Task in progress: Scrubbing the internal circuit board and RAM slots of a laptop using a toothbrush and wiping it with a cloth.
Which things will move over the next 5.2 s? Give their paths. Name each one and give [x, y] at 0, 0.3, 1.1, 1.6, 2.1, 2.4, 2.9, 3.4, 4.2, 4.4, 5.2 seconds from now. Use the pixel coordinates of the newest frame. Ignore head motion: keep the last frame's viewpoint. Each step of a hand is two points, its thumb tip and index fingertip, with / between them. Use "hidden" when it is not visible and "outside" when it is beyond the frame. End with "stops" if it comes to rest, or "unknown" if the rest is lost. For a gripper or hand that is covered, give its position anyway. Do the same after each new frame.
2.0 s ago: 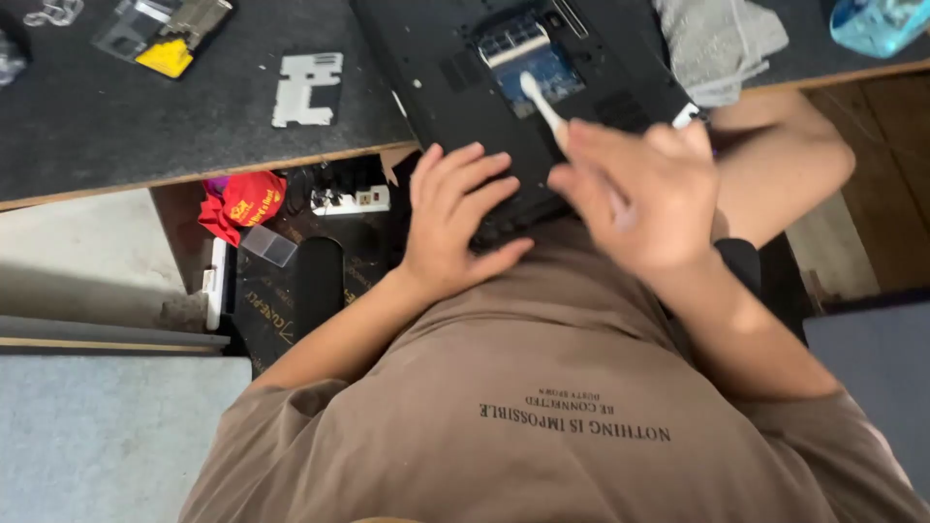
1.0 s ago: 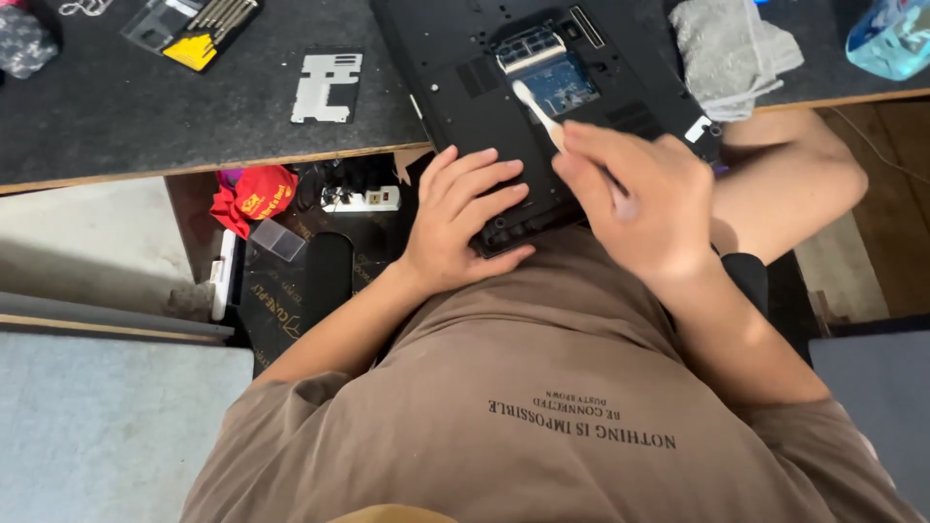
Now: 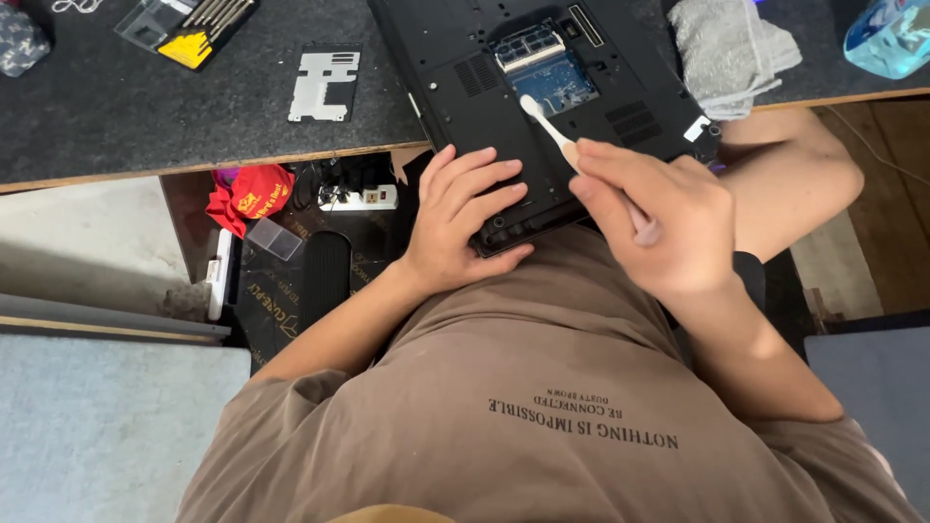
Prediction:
white toothbrush: [584, 164] [584, 157] [594, 148] [591, 139] [585, 147] [585, 138] [590, 165] [571, 133] [588, 141] [604, 140] [609, 146]
left hand: [537, 249]/[528, 190] [544, 277]/[543, 208] [797, 498]/[818, 453] [856, 503]/[870, 461] [580, 323]/[581, 295] [499, 260]/[497, 202] [522, 258]/[504, 191] stops
right hand: [580, 177]/[585, 163] [583, 172]/[584, 160] [602, 151]/[597, 139] [593, 148]/[594, 128] [588, 154]/[590, 138] [584, 141]/[587, 132] [591, 167]/[592, 160] [574, 134]/[572, 137] [564, 153]/[572, 119] [576, 173]/[578, 135] [590, 139]/[585, 132]

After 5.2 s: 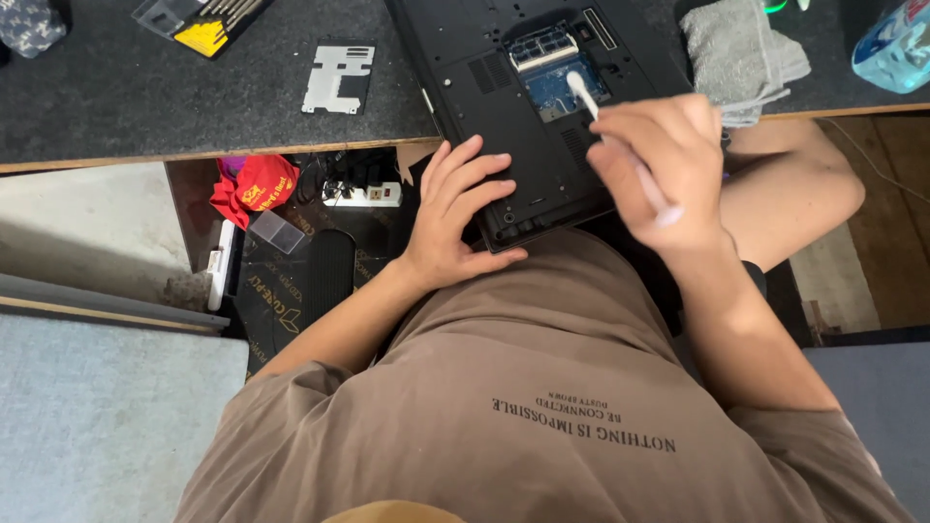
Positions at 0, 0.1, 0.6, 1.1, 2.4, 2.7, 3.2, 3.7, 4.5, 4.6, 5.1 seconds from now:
white toothbrush: [618, 147] [614, 136] [608, 162] [619, 140] [638, 145] [644, 147] [654, 145] [665, 131] [641, 176] [638, 160] [607, 160]
right hand: [599, 139]/[594, 132] [601, 136]/[593, 126] [613, 165]/[584, 137] [626, 136]/[611, 129] [667, 136]/[635, 147] [672, 133]/[639, 144] [675, 133]/[648, 140] [684, 116]/[659, 118] [660, 166]/[635, 181] [657, 147]/[631, 155] [624, 157]/[604, 158]

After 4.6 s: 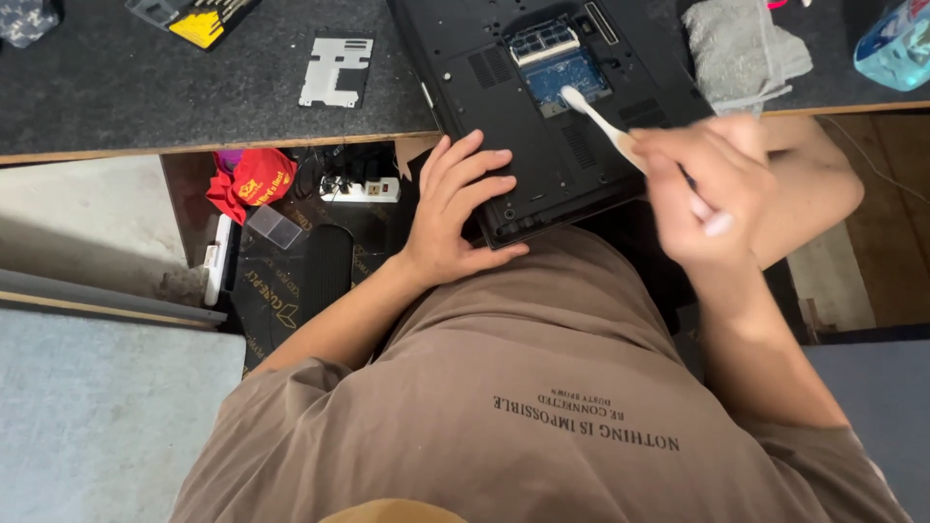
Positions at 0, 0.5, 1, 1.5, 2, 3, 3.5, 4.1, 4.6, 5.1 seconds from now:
white toothbrush: [639, 157] [608, 156] [598, 151] [594, 143] [580, 135] [578, 130] [573, 138] [554, 152] [586, 136] [567, 154]
black laptop: [548, 78] [548, 75] [545, 76] [544, 73] [539, 69] [522, 68] [523, 69] [524, 80] stops
left hand: [528, 247]/[512, 183] [532, 250]/[514, 181] [532, 250]/[514, 181] [528, 252]/[512, 182] [518, 245]/[501, 175] [493, 176]/[505, 173] [475, 157]/[508, 162] [486, 194]/[488, 162] stops
right hand: [659, 144]/[632, 152] [625, 154]/[605, 154] [618, 150]/[596, 148] [611, 145]/[592, 143] [596, 134]/[577, 135] [591, 134]/[581, 129] [559, 165]/[578, 142] [565, 159]/[555, 158] [601, 138]/[586, 143] [582, 152]/[568, 158]

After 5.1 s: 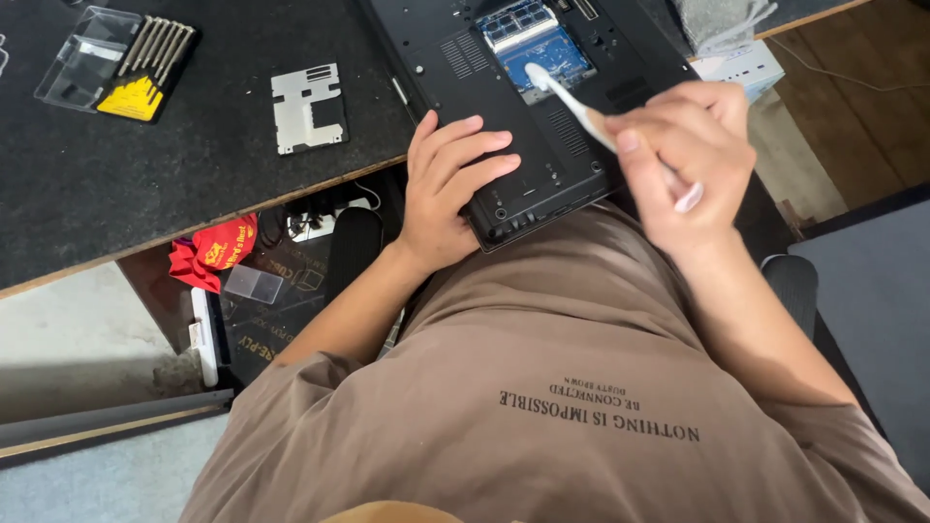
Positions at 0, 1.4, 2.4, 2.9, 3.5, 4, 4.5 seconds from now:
white toothbrush: [607, 132] [668, 28] [645, 49] [651, 37] [648, 50] [658, 47] [657, 58]
left hand: [521, 198]/[514, 163] [505, 198]/[496, 167] stops
right hand: [629, 126]/[606, 136] [698, 17]/[697, 14] [663, 44]/[666, 38] [671, 20]/[673, 21] [661, 43]/[667, 36] [673, 39]/[678, 31] [674, 51]/[680, 40]

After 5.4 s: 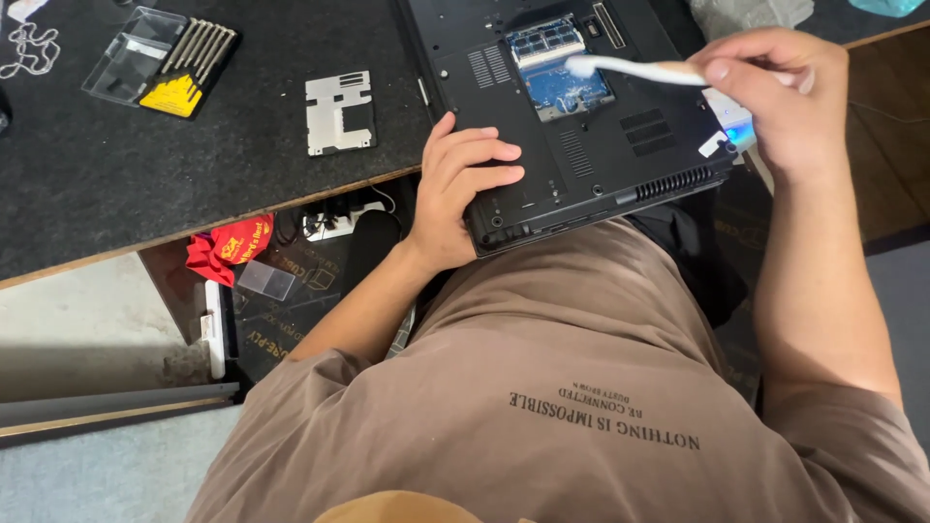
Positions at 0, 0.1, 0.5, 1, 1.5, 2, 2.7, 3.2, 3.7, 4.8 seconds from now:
white toothbrush: [686, 73] [680, 87] [668, 75] [665, 91] [676, 95] [678, 95] [680, 89] [664, 64] [655, 81] [664, 89]
right hand: [703, 66]/[706, 59] [700, 83]/[702, 74] [689, 67]/[690, 57] [684, 87]/[683, 76] [695, 94]/[693, 81] [697, 97]/[695, 82] [694, 93]/[699, 78] [681, 56]/[685, 47] [674, 75]/[677, 62] [684, 90]/[681, 71]

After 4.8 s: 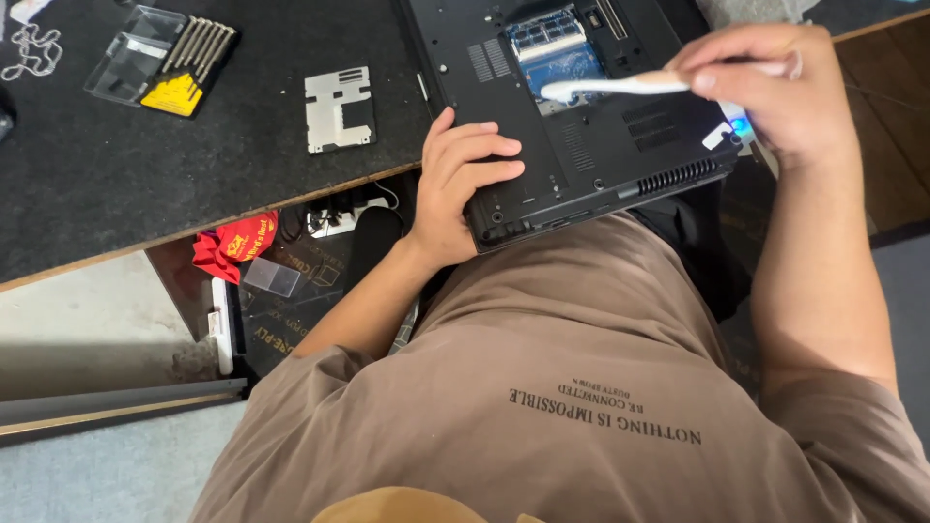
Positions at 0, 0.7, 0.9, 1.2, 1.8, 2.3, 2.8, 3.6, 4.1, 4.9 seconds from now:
white toothbrush: [667, 81] [678, 64] [681, 64] [676, 68] [666, 76] [676, 59] [676, 65] stops
right hand: [687, 82]/[684, 62] [690, 68]/[697, 51] [692, 66]/[700, 51] [685, 74]/[692, 54] [682, 81]/[683, 62] [686, 63]/[695, 46] [689, 68]/[697, 53] [697, 67]/[703, 52] [695, 71]/[705, 55] [687, 70]/[695, 55]

